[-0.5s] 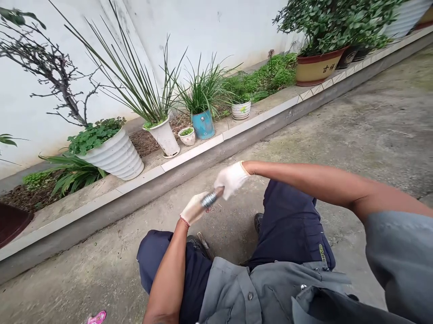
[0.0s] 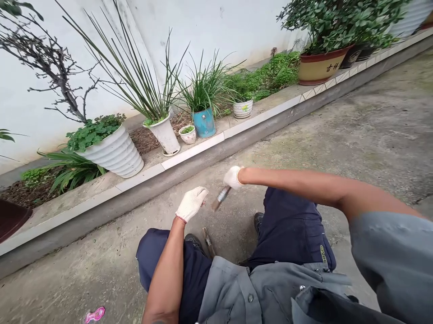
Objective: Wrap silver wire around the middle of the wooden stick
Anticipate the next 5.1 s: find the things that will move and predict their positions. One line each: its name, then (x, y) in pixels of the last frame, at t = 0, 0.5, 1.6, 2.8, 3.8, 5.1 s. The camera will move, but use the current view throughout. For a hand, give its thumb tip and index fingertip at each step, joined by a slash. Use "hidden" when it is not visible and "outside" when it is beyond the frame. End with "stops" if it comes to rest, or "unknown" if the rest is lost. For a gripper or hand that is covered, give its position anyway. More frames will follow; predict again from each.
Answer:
wooden stick with wire coil: (221, 198) (194, 175) (200, 175) (227, 219) hidden (199, 167)
silver wire: (212, 193) (208, 185) (209, 187) (217, 200) (212, 198) (206, 181)
right hand: (238, 189)/(235, 189) (215, 179)/(216, 176) (222, 172)/(218, 171) (245, 205)/(241, 202) unknown

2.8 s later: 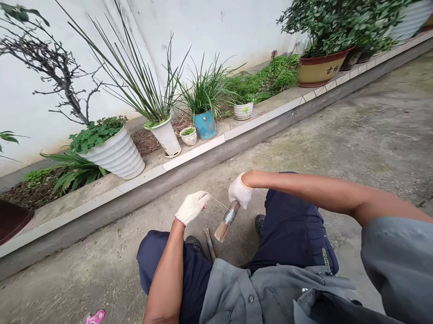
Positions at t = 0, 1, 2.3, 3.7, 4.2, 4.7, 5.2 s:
wooden stick with wire coil: (227, 221) hidden (200, 169) (207, 188) (219, 178) (203, 178) (223, 198)
silver wire: (218, 202) (212, 199) (206, 182) (210, 179) (215, 177) (213, 184) (216, 191)
left hand: (208, 196)/(211, 201) (207, 194)/(210, 201) (208, 193)/(210, 200) (209, 179)/(207, 187) (212, 180)/(212, 187) (214, 184)/(213, 191) (212, 185)/(212, 193)

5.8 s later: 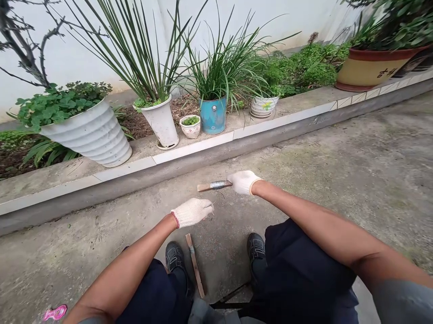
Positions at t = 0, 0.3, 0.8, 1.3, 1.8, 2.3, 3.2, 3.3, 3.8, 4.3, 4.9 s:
wooden stick with wire coil: (215, 185) (221, 233) (214, 185) (212, 211) (221, 193) (203, 192) (206, 205) (206, 192) (223, 262) (215, 197) (210, 215)
silver wire: (215, 198) (217, 213) (213, 196) (213, 203) (215, 202) (214, 201) (217, 210) (217, 201) (222, 232) (221, 214) (220, 222)
left hand: (211, 208)/(208, 216) (207, 204)/(205, 211) (208, 206)/(204, 214) (210, 207)/(207, 216) (210, 207)/(207, 215) (215, 206)/(212, 215) (217, 213)/(215, 219) (217, 212)/(215, 219) (213, 224)/(213, 230) (220, 227)/(215, 236) (221, 228)/(218, 238)
right hand: (236, 189)/(233, 188) (245, 222)/(243, 219) (234, 190)/(232, 189) (233, 215)/(234, 211) (243, 197)/(238, 195) (221, 206)/(224, 204) (227, 214)/(230, 210) (226, 202)/(228, 200) (246, 246)/(244, 242) (239, 204)/(234, 200) (234, 226)/(234, 221)

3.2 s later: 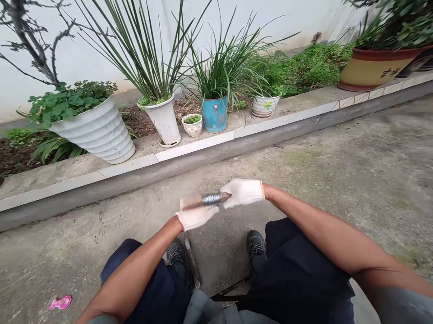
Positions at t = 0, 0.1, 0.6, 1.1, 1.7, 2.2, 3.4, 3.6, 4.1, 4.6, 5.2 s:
wooden stick with wire coil: (206, 200) (207, 188) (222, 254) (215, 193) (210, 209) (228, 221) (211, 201) (214, 191) (221, 227) (217, 208) (210, 193)
silver wire: (216, 204) (217, 196) (221, 226) (221, 208) (220, 216) (222, 220) (215, 209) (217, 206) (217, 218) (212, 215) (210, 200)
left hand: (217, 208)/(215, 213) (217, 207)/(215, 213) (213, 217)/(212, 224) (219, 221)/(215, 230) (220, 221)/(217, 232) (214, 218)/(214, 224) (212, 216)/(209, 225) (215, 220)/(214, 228) (211, 220)/(209, 226) (209, 225)/(206, 228) (206, 205)/(203, 214)
right hand: (226, 208)/(229, 205) (226, 197)/(228, 195) (244, 239)/(243, 235) (238, 199)/(234, 196) (233, 219)/(233, 215) (246, 218)/(242, 214) (232, 213)/(234, 209) (236, 198)/(233, 195) (240, 233)/(242, 227) (233, 207)/(233, 206) (218, 207)/(229, 202)

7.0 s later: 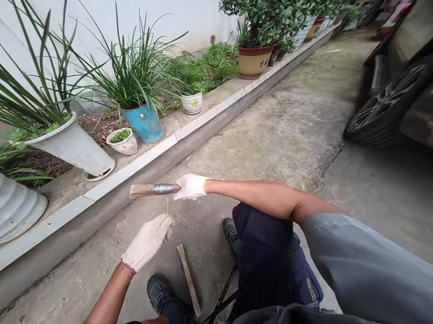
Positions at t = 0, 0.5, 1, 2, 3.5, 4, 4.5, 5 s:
wooden stick with wire coil: (156, 190) (196, 256) (172, 202) (199, 238) (201, 263) (170, 219) (193, 269) (178, 220)
silver wire: (167, 204) (187, 234) (178, 213) (189, 234) (192, 247) (181, 231) (189, 249) (183, 235)
left hand: (172, 219)/(170, 235) (177, 227)/(178, 235) (177, 228)/(177, 235) (181, 236)/(180, 242) (179, 245)/(179, 256) (184, 245)/(184, 257) (183, 248)/(183, 260) (180, 248)/(181, 260)
right hand: (177, 201)/(183, 198) (215, 233)/(212, 227) (192, 201)/(193, 199) (214, 221)/(212, 219) (219, 243)/(215, 239) (191, 222)/(192, 217) (217, 258)/(213, 248) (201, 215)/(198, 212)

